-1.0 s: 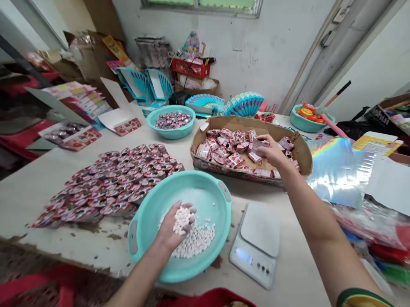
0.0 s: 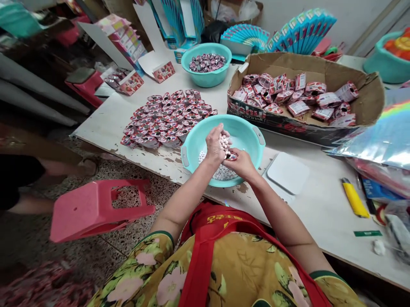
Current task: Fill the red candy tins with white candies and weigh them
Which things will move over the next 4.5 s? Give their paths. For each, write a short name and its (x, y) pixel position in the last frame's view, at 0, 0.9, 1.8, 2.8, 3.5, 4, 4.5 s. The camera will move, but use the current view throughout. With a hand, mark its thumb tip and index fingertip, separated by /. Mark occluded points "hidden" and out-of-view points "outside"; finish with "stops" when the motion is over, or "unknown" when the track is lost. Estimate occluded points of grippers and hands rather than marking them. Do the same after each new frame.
red oval candy tin: (231, 156) (232, 154) (271, 162) (295, 176) stops
handful of white candies: (224, 143) (229, 148) (230, 165) (214, 164) (233, 155) (221, 143) (217, 146)
left hand: (222, 121)/(222, 134) (232, 124)/(227, 135) (233, 130)/(228, 137) (222, 169)/(213, 165) (230, 151)/(232, 152) (215, 140)/(216, 140) (216, 140)/(217, 142)
right hand: (222, 162)/(222, 155) (224, 157)/(227, 151) (261, 164)/(264, 151) (238, 152)/(242, 155) (249, 169)/(253, 166) unknown

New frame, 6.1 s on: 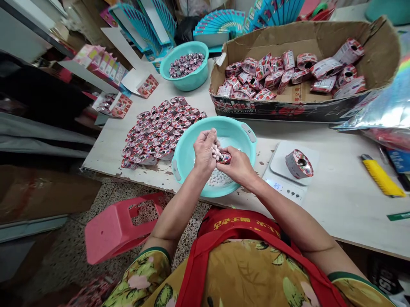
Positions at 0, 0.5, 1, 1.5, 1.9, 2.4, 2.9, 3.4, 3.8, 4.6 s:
red oval candy tin: (299, 165) (299, 165) (299, 165) (299, 165) (299, 165) (299, 165) (299, 165) (299, 166) (286, 178) (298, 205)
red oval candy tin: (223, 158) (225, 159) (360, 184) (366, 207) (364, 207) (364, 205) (363, 204) (345, 194) (307, 163) (305, 163)
left hand: (216, 125)/(213, 138) (214, 117)/(219, 138) (220, 157)/(220, 157) (300, 162)/(305, 164) (297, 164)/(309, 168) (308, 161)/(318, 163) (275, 155)/(278, 152) (292, 167)/(293, 170) (288, 183)/(278, 187) (277, 174)/(280, 183)
right hand: (219, 164)/(219, 155) (220, 163)/(220, 154) (342, 182)/(366, 171) (361, 198)/(378, 197) (362, 199)/(376, 198) (363, 197)/(377, 196) (359, 197)/(378, 196) (340, 188)/(353, 184) (298, 179)/(312, 160) (295, 218)/(298, 201)

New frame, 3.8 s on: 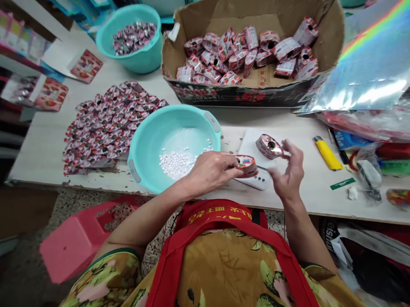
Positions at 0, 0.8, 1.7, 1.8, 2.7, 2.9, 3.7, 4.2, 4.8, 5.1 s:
red oval candy tin: (244, 165) (261, 189) (291, 192) (291, 191) (291, 188) (293, 191) (268, 146) stops
red oval candy tin: (270, 147) (268, 146) (268, 146) (268, 146) (273, 150) (271, 150) (92, 169) (116, 167) stops
handful of white candies: hidden hidden hidden hidden hidden hidden hidden hidden (193, 162) (174, 155)
left hand: (246, 170)/(238, 175) (241, 161)/(244, 170) (237, 160)/(235, 160) (235, 160)/(233, 160) (264, 150)/(268, 155) (268, 144)/(275, 148) (103, 180)/(99, 180) (153, 147)/(154, 144) (205, 151)/(199, 154) (173, 136)/(173, 146)
right hand: (258, 164)/(272, 144) (256, 201)/(260, 184) (280, 196)/(288, 185) (280, 195)/(288, 185) (282, 193)/(288, 183) (284, 194)/(290, 184) (219, 164)/(229, 152) (207, 148)/(213, 152) (211, 148)/(218, 152) (257, 150)/(277, 137)

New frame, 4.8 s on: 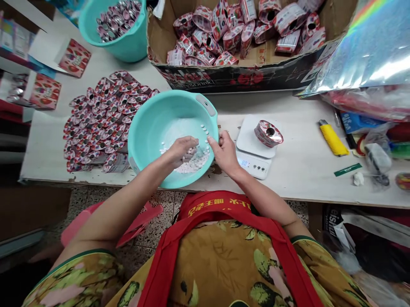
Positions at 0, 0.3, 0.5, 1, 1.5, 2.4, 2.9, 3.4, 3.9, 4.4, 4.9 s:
red oval candy tin: (268, 134) (268, 134) (266, 132) (195, 156) (191, 153) (196, 153) (260, 140) (262, 140) (262, 140) (262, 140) (211, 129)
handful of white candies: (190, 153) (170, 147) (166, 145) (166, 148) (166, 149) hidden hidden hidden hidden hidden hidden
left hand: (201, 141)/(195, 144) (168, 127)/(169, 137) (164, 128)/(165, 140) (139, 109)/(158, 132) (138, 110)/(164, 131) (142, 99)/(169, 129) (190, 147)/(189, 145) (176, 142)/(177, 141) (178, 142)/(178, 143) (188, 143)/(188, 143) (164, 112)/(189, 117)
right hand: (207, 137)/(215, 142) (256, 138)/(277, 123) (259, 134)/(273, 127) (188, 161)/(183, 150) (186, 160)/(183, 147) (188, 159)/(187, 147) (251, 145)/(257, 133) (301, 147)/(309, 142) (305, 154)/(316, 149) (281, 153)/(298, 142) (212, 135)/(219, 127)

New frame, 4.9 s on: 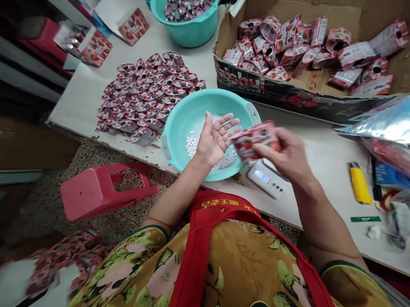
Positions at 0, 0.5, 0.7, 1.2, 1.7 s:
red oval candy tin: (255, 141) (256, 145) (289, 158) stops
left hand: (217, 111)/(234, 122) (221, 130)/(222, 128) (213, 136)/(211, 130) (211, 137)/(210, 138) (233, 138)/(232, 134)
right hand: (257, 147)/(263, 141) (256, 156)/(262, 138) (282, 165)/(296, 154) (331, 175)/(340, 169) (336, 191)/(340, 191)

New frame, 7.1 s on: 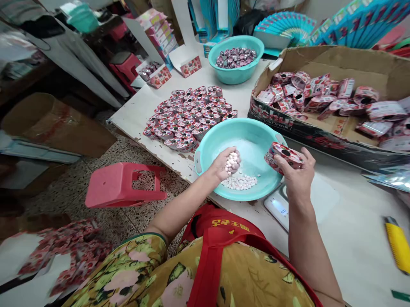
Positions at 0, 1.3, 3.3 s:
red oval candy tin: (284, 158) (244, 163) (280, 150)
handful of white candies: (232, 162) (239, 158) hidden
left hand: (236, 147)/(238, 155) (246, 133)/(242, 139) (256, 185)/(250, 188)
right hand: (275, 158)/(285, 153) (239, 168)/(240, 159) (278, 147)/(281, 137)

